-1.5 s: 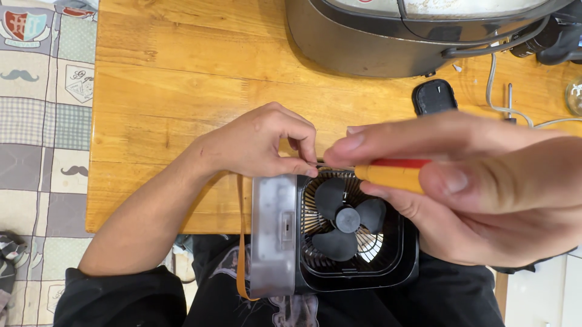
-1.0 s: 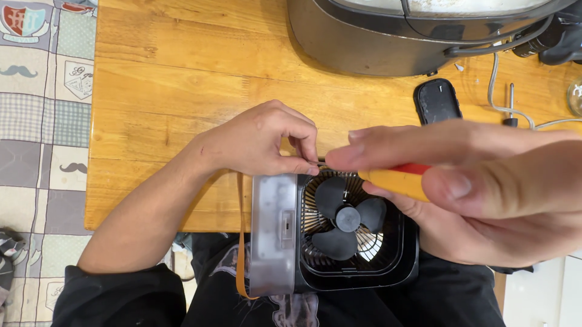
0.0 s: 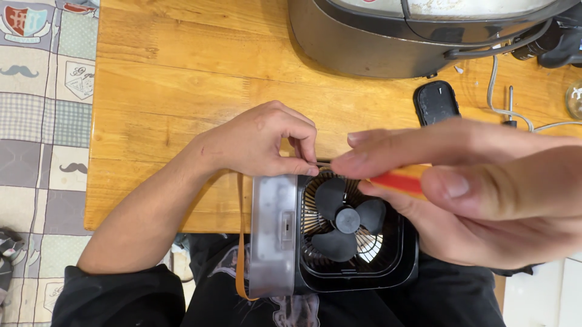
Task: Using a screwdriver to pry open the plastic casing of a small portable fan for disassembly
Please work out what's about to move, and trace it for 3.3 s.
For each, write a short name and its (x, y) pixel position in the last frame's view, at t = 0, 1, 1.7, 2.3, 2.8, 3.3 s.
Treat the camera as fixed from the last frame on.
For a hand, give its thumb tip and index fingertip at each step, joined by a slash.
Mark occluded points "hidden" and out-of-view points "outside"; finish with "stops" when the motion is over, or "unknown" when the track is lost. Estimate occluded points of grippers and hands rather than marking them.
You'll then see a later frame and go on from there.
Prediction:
right hand: (428, 191)/(352, 172) (393, 192)/(356, 158) (390, 210)/(353, 159) (432, 178)/(342, 168) (393, 204)/(353, 157) (430, 163)/(344, 173)

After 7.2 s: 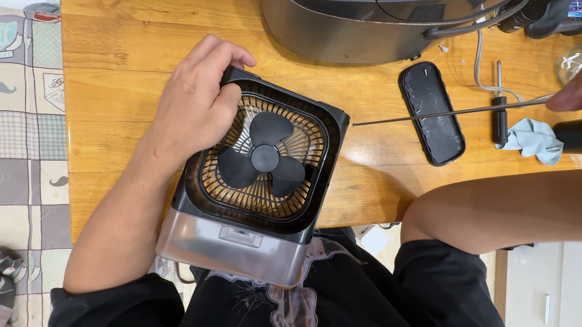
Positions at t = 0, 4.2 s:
small black portable fan with translucent tank: (256, 176) (275, 190)
long screwdriver with yellow and red handle: (496, 107) (454, 41)
left hand: (224, 87)/(248, 67) (280, 111)/(288, 76)
right hand: (555, 112)/(536, 107) (565, 39)/(523, 29)

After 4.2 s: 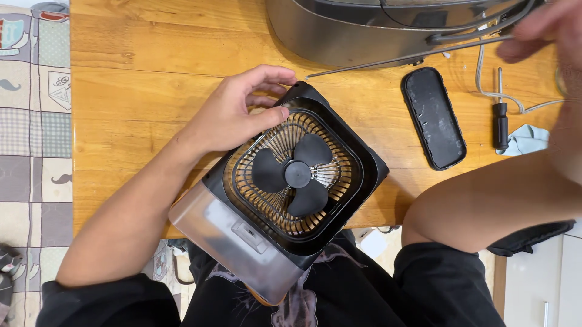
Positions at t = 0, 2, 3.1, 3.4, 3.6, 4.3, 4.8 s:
small black portable fan with translucent tank: (280, 191) (248, 158) (227, 150) (215, 137) stops
long screwdriver with yellow and red handle: (459, 48) (522, 92) hidden hidden (445, 143) stops
left hand: (287, 113)/(295, 79) (200, 78)/(236, 46) (163, 50)/(161, 31) (160, 59)/(168, 27) (231, 101)/(257, 90) (284, 184)/(312, 146) (284, 186)/(311, 149)
right hand: (567, 48)/(526, 37) (545, 65)/(549, 69) unknown

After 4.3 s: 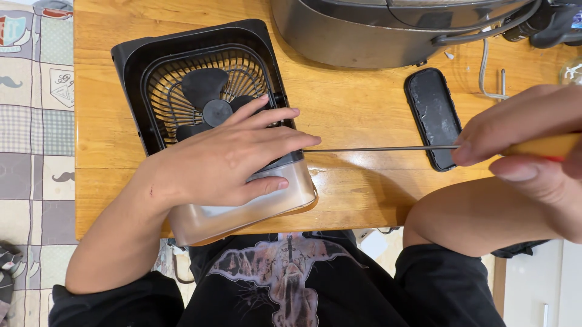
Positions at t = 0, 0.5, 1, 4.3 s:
long screwdriver with yellow and red handle: (446, 147) (449, 147) (515, 87) hidden
left hand: (286, 183)/(314, 145) (285, 185)/(314, 149) (262, 108)/(271, 84) (271, 156)/(291, 84)
right hand: (503, 161)/(463, 159) (502, 161)/(469, 162) (553, 59)/(537, 66) unknown

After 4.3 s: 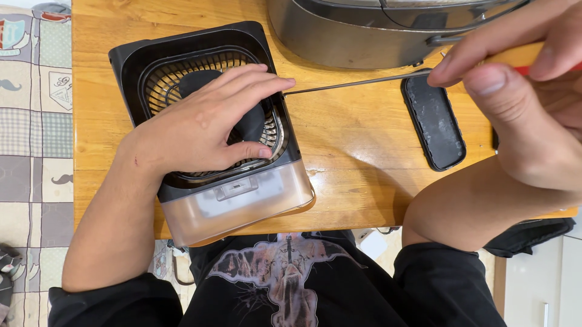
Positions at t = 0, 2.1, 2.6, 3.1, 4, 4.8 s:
small black portable fan with translucent tank: (215, 137) (222, 136) (223, 138) (229, 140) (243, 152) (246, 152)
long screwdriver with yellow and red handle: hidden hidden hidden hidden (403, 70) (400, 53)
left hand: (269, 155)/(289, 84) (278, 163)/(316, 74) (279, 165)/(314, 76) (288, 168)/(319, 84) (309, 158)/(323, 101) (312, 109)/(312, 105)

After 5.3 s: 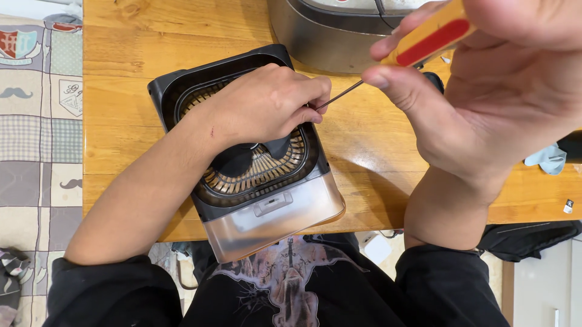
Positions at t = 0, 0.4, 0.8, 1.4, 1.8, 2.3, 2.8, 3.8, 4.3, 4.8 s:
long screwdriver with yellow and red handle: (393, 60) (388, 59) (383, 73) (382, 63) (383, 61) (380, 60) (381, 65) (382, 68) (373, 67) (373, 70)
right hand: (372, 58)/(467, 2) (364, 64)/(458, 8) (360, 75)/(455, 22) (354, 69)/(453, 8) (357, 65)/(452, 8) (348, 63)/(453, 2) (348, 64)/(446, 8) (349, 62)/(444, 7) (345, 62)/(443, 5) (345, 66)/(442, 13)

